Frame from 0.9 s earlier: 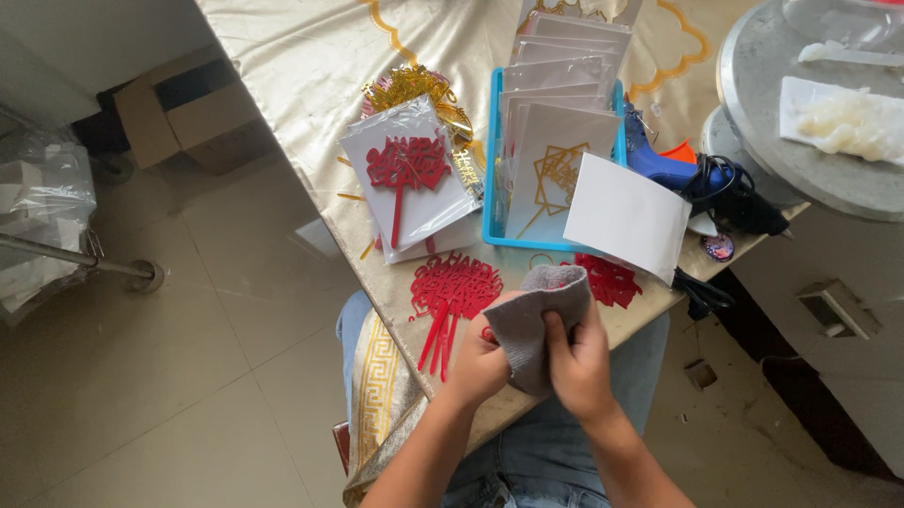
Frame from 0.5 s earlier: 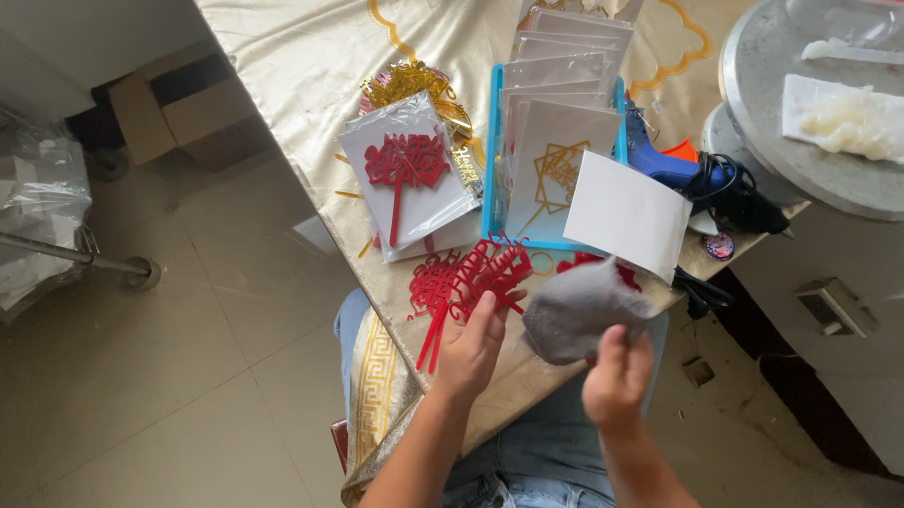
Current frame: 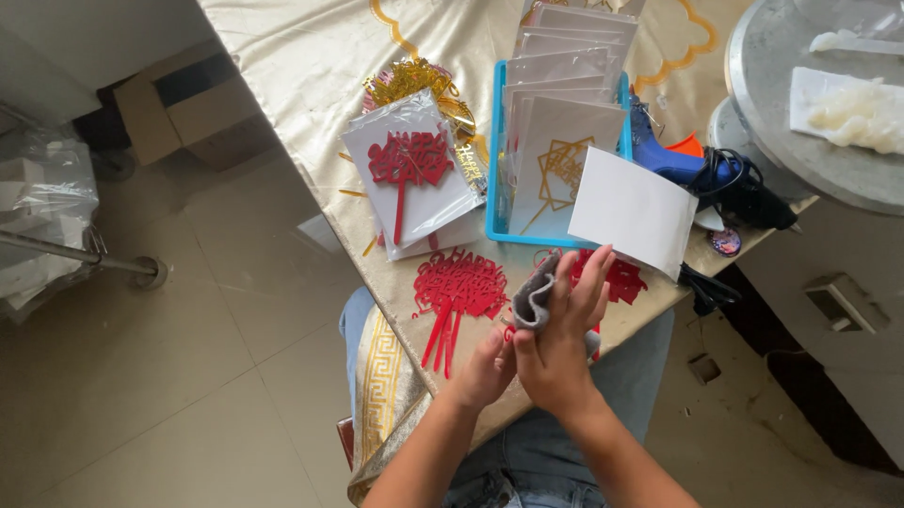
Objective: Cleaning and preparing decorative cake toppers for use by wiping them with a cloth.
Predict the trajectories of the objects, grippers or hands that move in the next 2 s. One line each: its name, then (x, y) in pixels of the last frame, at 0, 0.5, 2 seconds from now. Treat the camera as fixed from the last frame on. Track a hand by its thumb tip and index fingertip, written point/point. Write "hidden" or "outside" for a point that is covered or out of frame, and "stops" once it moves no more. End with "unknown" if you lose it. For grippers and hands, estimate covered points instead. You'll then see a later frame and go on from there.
gray cloth: (537, 299) (550, 364) (528, 291)
red lettered cake topper: (489, 272) (483, 273) (528, 319)
left hand: (495, 329)/(545, 300) (455, 280)/(484, 253) (522, 305)/(494, 273)
right hand: (514, 333)/(570, 260) (568, 380)/(552, 339) (584, 355)/(540, 304)

